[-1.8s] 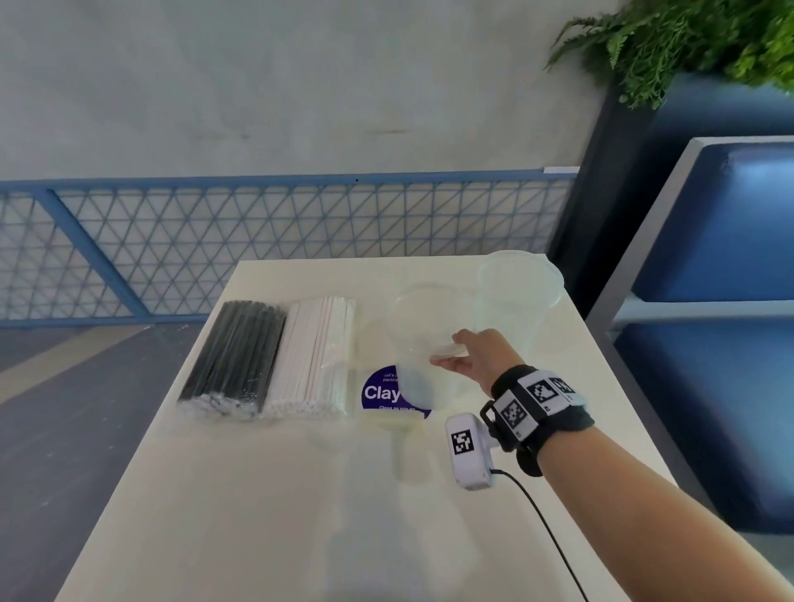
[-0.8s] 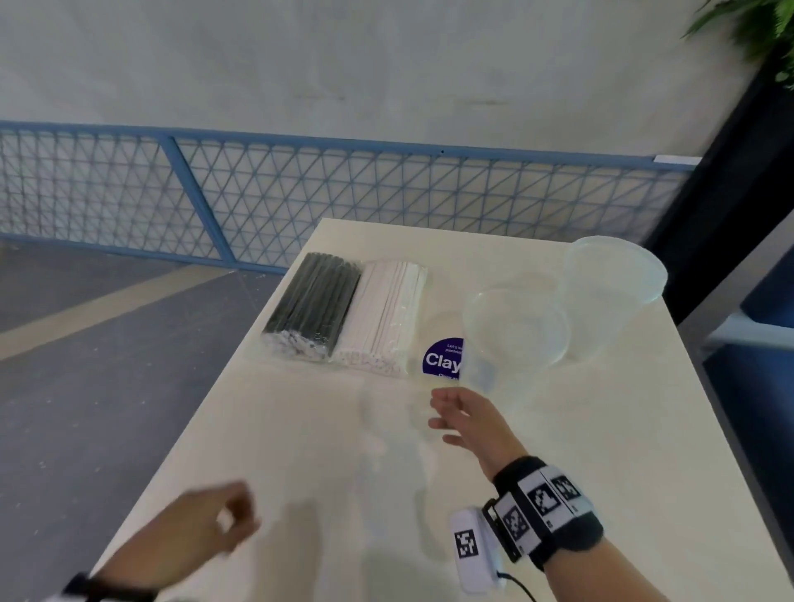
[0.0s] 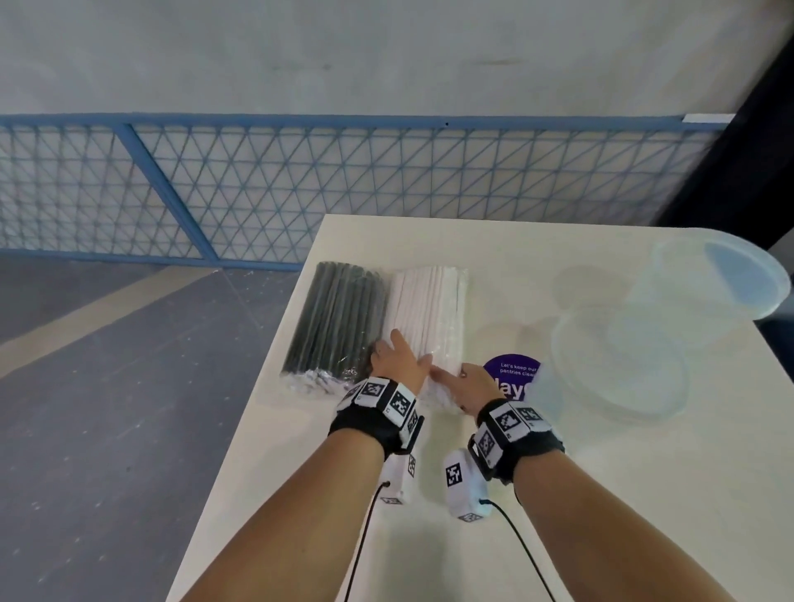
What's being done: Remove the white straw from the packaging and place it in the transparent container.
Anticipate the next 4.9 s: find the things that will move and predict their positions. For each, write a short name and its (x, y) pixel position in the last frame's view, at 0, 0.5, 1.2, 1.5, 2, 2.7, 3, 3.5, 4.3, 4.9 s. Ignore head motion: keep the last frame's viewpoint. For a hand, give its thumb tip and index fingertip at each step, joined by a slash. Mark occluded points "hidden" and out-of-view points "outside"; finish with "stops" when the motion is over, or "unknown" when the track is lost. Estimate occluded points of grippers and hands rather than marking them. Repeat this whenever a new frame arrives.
clear plastic straw bag: (426, 325) (426, 302) (441, 347) (472, 390) (474, 417) (434, 421) (424, 436) (424, 433) (456, 415) (462, 415)
left hand: (427, 354)/(392, 332) (484, 322)/(423, 315) (444, 416)/(428, 362) (483, 461)/(463, 400) (469, 482)/(453, 381) (368, 347)/(407, 378) (354, 377)/(393, 390) (439, 469)/(396, 382) (479, 465)/(444, 380) (479, 468)/(455, 397)
right hand: (429, 364)/(443, 382) (433, 410)/(454, 380) (493, 317)/(515, 275) (509, 285)/(511, 240) (525, 304)/(529, 324) (502, 343)/(532, 303) (432, 467)/(436, 398) (444, 456)/(453, 410) (476, 432)/(443, 361) (464, 409)/(443, 348)

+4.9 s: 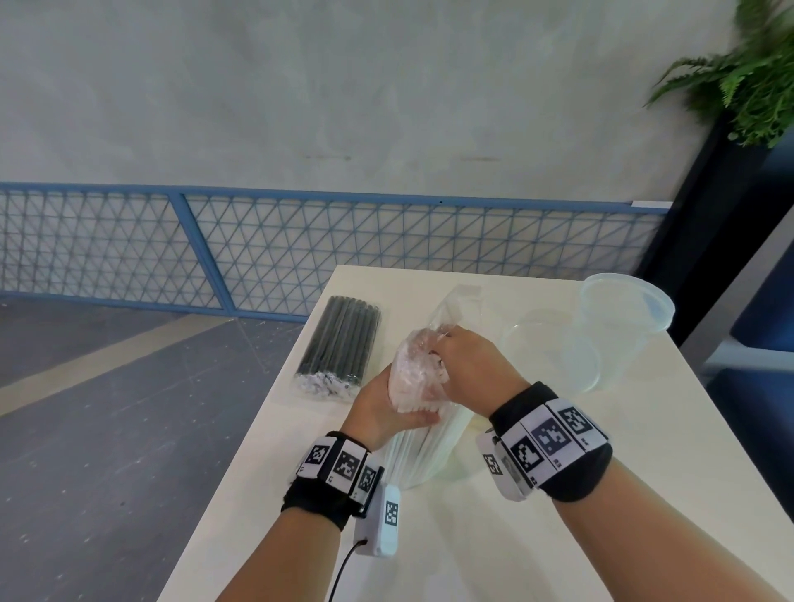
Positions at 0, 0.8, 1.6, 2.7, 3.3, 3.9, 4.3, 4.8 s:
clear plastic straw bag: (431, 391) (430, 401) (431, 407) (443, 393) (441, 391) (455, 390) (456, 387) (465, 386)
bunch of white straws: hidden hidden (437, 346) (508, 284) (559, 256) (530, 260) (541, 263) (531, 270)
left hand: (439, 419)/(424, 370) (435, 424)/(423, 393) (442, 402)/(425, 367) (455, 396)/(436, 373) (443, 386)/(431, 369) (456, 359)/(447, 350) (448, 340)/(443, 346) (457, 339)/(450, 334)
right hand: (427, 371)/(415, 332) (420, 375)/(419, 363) (418, 340)/(440, 314) (478, 270)/(487, 263) (513, 255)/(512, 262) (469, 288)/(478, 278) (485, 280)/(491, 283) (474, 289)/(483, 287)

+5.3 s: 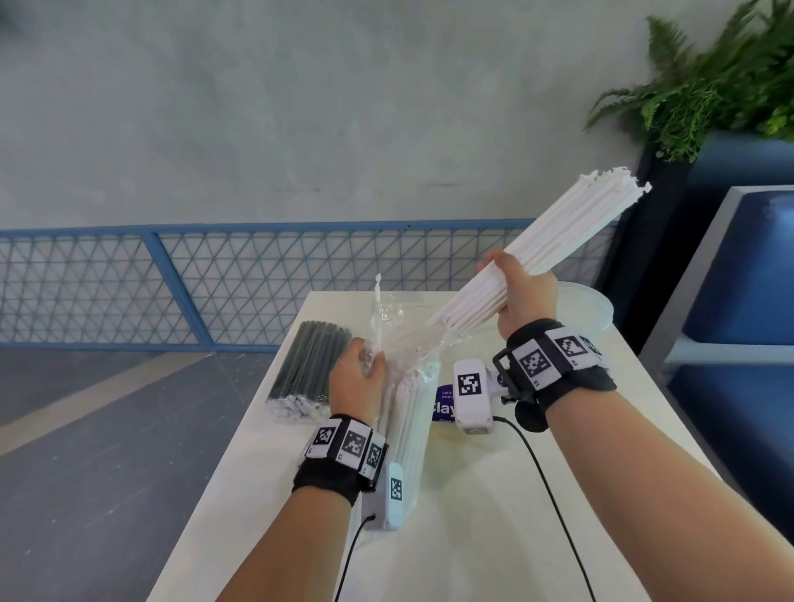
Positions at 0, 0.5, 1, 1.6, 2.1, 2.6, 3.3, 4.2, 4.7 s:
clear plastic straw bag: (407, 397) (414, 379) (411, 380) (391, 390) (398, 394) (398, 396) (407, 400) (409, 396) (414, 395)
bunch of white straws: (540, 251) (575, 226) (489, 354) (503, 353) (503, 353) (503, 353) (503, 353) (503, 353) hidden
bunch of white straws: hidden hidden hidden hidden hidden hidden (418, 375) (446, 335) (485, 313)
left hand: (381, 350)/(374, 354) (391, 339)/(387, 335) (391, 346)/(390, 342) (413, 405)/(381, 344) (413, 408)/(389, 360) (405, 409)/(387, 368) (421, 413)/(391, 362) (416, 403)/(391, 365) (421, 400)/(399, 369)
right hand: (490, 257)/(491, 260) (519, 254)/(540, 249) (485, 309)/(509, 293) (408, 355)/(405, 351) (416, 399)/(409, 337) (397, 391)/(413, 339) (398, 392)/(414, 380) (421, 312)/(442, 303) (465, 281)/(475, 282)

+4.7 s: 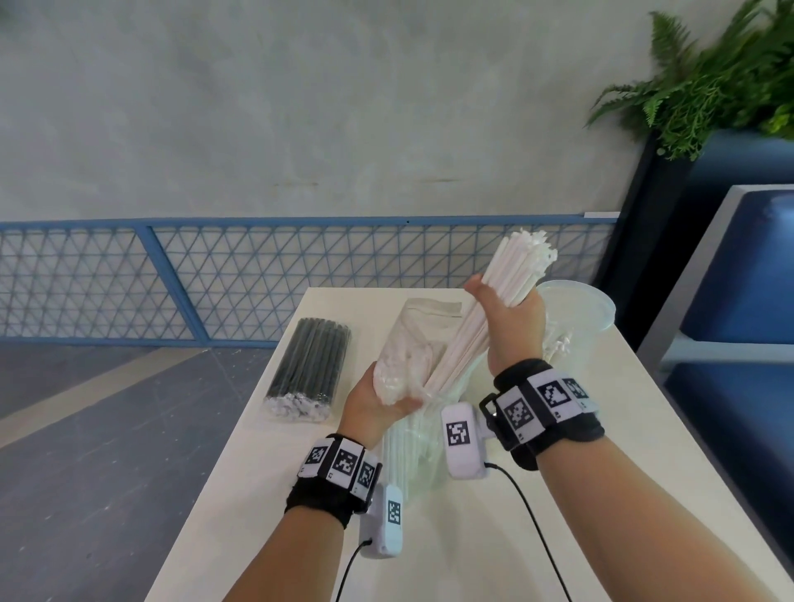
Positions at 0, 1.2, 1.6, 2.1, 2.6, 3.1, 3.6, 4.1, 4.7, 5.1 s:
clear plastic straw bag: (416, 395) (426, 377) (424, 380) (424, 382) (423, 383) (411, 401) (402, 406) (407, 387) (414, 393) (417, 389)
bunch of white straws: (490, 313) (511, 358) (505, 359) (490, 349) hidden hidden hidden hidden hidden hidden
bunch of white straws: hidden hidden hidden hidden hidden (433, 371) (426, 375) (448, 341) (453, 346) (528, 285)
left hand: (423, 400)/(400, 369) (430, 378)/(407, 354) (429, 382)/(404, 357) (428, 384)/(403, 357) (426, 386)/(407, 359) (409, 401)/(394, 370) (405, 401)/(392, 373) (412, 396)/(399, 371) (415, 392)/(402, 368) (419, 393)/(403, 371)
right hand: (470, 280)/(480, 281) (514, 304)/(518, 288) (482, 343)/(527, 294) (469, 359)/(489, 319) (500, 279)/(514, 261) (419, 385)/(423, 340) (410, 377)/(427, 354) (437, 307)/(445, 296) (418, 359)/(424, 346) (489, 277)/(494, 281)

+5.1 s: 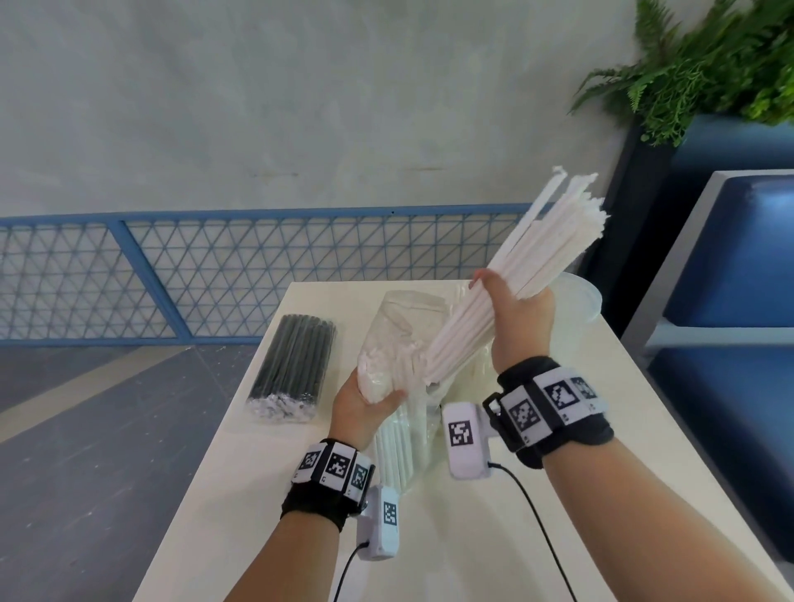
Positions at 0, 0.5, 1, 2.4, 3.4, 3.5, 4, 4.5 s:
clear plastic straw bag: (403, 387) (396, 385) (398, 388) (390, 414) (405, 399) (408, 398) (408, 403) (399, 390)
bunch of white straws: (515, 279) (569, 252) (502, 312) hidden hidden hidden hidden hidden
bunch of white straws: hidden hidden hidden (409, 392) (441, 355) (440, 354) (441, 354) (517, 299)
left hand: (405, 392)/(388, 369) (397, 388)/(380, 364) (398, 392)/(380, 366) (397, 415)/(385, 385) (411, 416)/(404, 392) (415, 419)/(405, 390) (411, 420)/(403, 395) (400, 407)/(390, 397)
right hand: (475, 273)/(480, 276) (533, 245)/(540, 249) (470, 320)/(490, 309) (388, 403)/(389, 363) (439, 312)/(432, 320) (428, 312)/(432, 320) (425, 315)/(425, 315) (543, 226)/(548, 230)

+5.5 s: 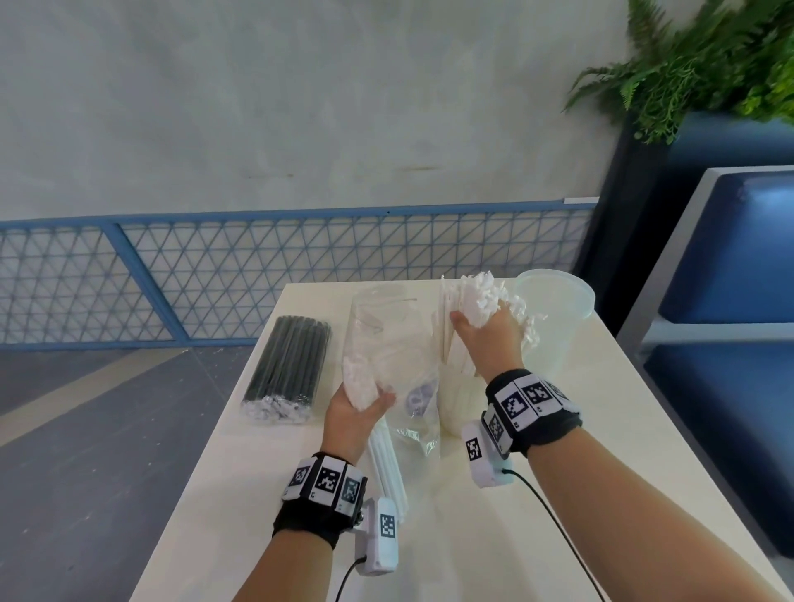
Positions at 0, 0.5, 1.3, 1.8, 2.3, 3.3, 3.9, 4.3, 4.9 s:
clear plastic straw bag: (393, 379) (392, 385) (394, 388) (395, 384) (394, 385) (406, 417) (431, 408) (411, 423) (395, 415)
bunch of white straws: (479, 320) (484, 325) (516, 316) (496, 318) hidden hidden hidden hidden hidden
bunch of white straws: (380, 444) (379, 443) (380, 442) (381, 442) (381, 444) (418, 392) (489, 316) (522, 266) (475, 323)
left hand: (396, 397)/(384, 389) (394, 396)/(383, 382) (396, 397)/(388, 382) (395, 399)/(386, 387) (394, 402)/(387, 387) (427, 446)/(418, 420) (442, 440)/(440, 416) (412, 409)/(413, 422) (386, 393)/(397, 405)
right hand: (451, 308)/(486, 298) (453, 350)/(528, 292) (501, 317)/(535, 299) (476, 323)/(500, 306) (476, 319)/(486, 295) (395, 377)/(403, 369) (457, 303)/(460, 331) (482, 263)/(487, 281) (457, 338)/(480, 321)

